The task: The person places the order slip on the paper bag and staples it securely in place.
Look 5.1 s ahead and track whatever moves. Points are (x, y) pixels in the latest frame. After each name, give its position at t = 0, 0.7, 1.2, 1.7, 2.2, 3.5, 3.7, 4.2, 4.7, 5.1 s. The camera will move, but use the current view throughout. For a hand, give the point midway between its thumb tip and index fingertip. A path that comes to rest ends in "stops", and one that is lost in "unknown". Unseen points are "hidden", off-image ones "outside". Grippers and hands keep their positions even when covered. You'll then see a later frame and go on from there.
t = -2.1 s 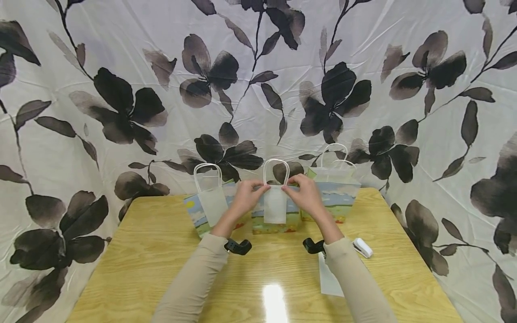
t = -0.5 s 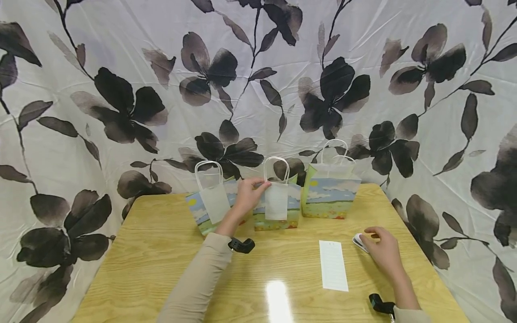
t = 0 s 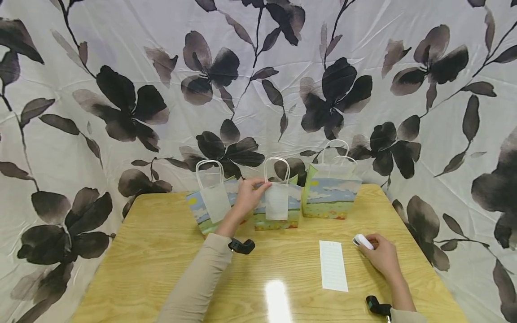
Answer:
small white stapler: (364, 242) (363, 234) (343, 225) (324, 215) (315, 201) (279, 181) stops
right hand: (353, 241) (351, 232) (328, 221) (308, 210) (298, 199) (267, 182) (269, 182) (267, 185) stops

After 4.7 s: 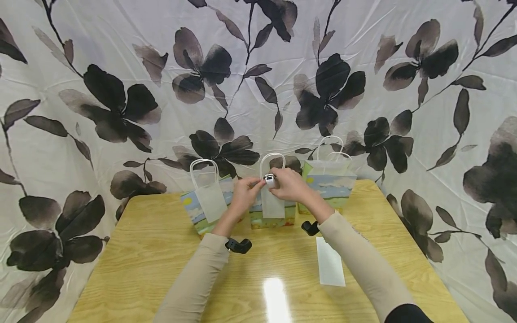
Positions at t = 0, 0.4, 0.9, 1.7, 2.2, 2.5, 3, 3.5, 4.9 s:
small white stapler: (271, 180) (272, 179) (272, 179) (274, 180) (292, 179) (302, 182) (320, 203) (339, 215) (355, 234)
left hand: (259, 182) (260, 181) (260, 182) (260, 182) (261, 182) (261, 179) (261, 180) (255, 172) (253, 247)
right hand: (261, 184) (263, 184) (263, 184) (262, 185) (277, 182) (285, 181) (307, 202) (325, 214) (343, 232)

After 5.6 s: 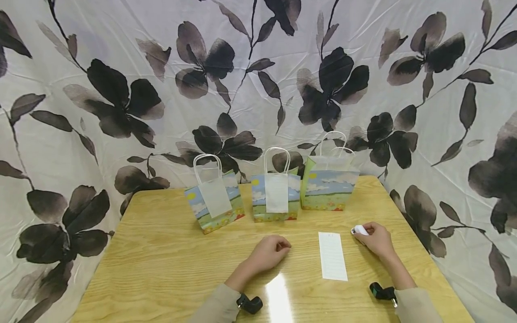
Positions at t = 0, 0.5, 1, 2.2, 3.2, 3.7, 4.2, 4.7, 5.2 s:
white paper order slip: (332, 256) (332, 256) (333, 256) (317, 260) (303, 263) (301, 243) (308, 210) (319, 205) (320, 202)
landscape-print paper bag: (329, 184) (329, 184) (329, 184) (329, 184) (326, 187) (327, 191) (329, 204) (331, 205) (330, 201)
left hand: (283, 247) (301, 240) (314, 233) (309, 237) (293, 238) (292, 223) (296, 200) (309, 195) (311, 189)
right hand: (350, 231) (349, 233) (350, 229) (349, 214) (343, 180) (343, 186) (347, 199) (348, 192) (332, 182)

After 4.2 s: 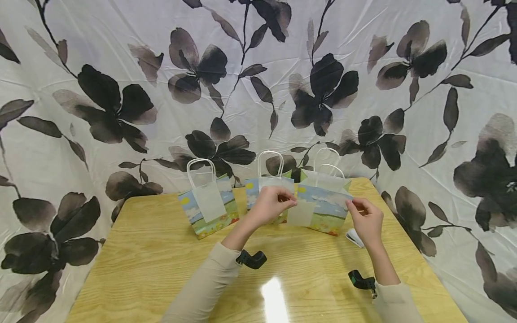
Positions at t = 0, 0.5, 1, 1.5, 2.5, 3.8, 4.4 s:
white paper order slip: (301, 213) (312, 207) (313, 204) (314, 206) (322, 207) (321, 213) (320, 214)
landscape-print paper bag: (322, 205) (323, 207) (323, 202) (322, 206) (323, 210) (322, 215) (321, 216)
left hand: (290, 202) (302, 197) (304, 191) (309, 189) (310, 186) (313, 192) (312, 193)
right hand: (339, 200) (340, 194) (324, 184) (323, 187) (327, 191) (325, 196) (351, 215)

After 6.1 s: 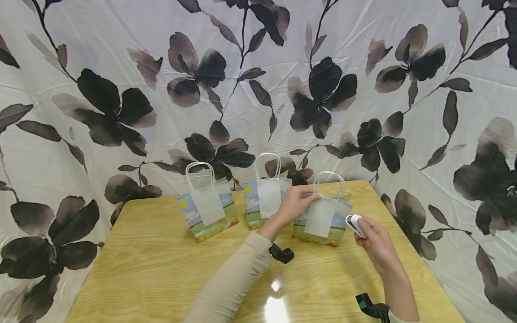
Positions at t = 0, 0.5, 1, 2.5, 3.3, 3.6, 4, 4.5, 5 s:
small white stapler: (356, 225) (348, 207) (336, 201) (328, 195) stops
right hand: (345, 220) (331, 204) (320, 200) (315, 196) (315, 201) stops

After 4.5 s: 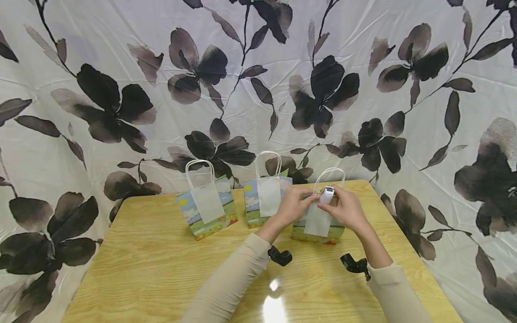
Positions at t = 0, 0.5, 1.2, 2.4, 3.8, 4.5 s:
small white stapler: (326, 196) (325, 196) (326, 196) (340, 193) (380, 219) (373, 230)
right hand: (313, 200) (313, 201) (314, 200) (321, 194) (367, 215) (358, 227)

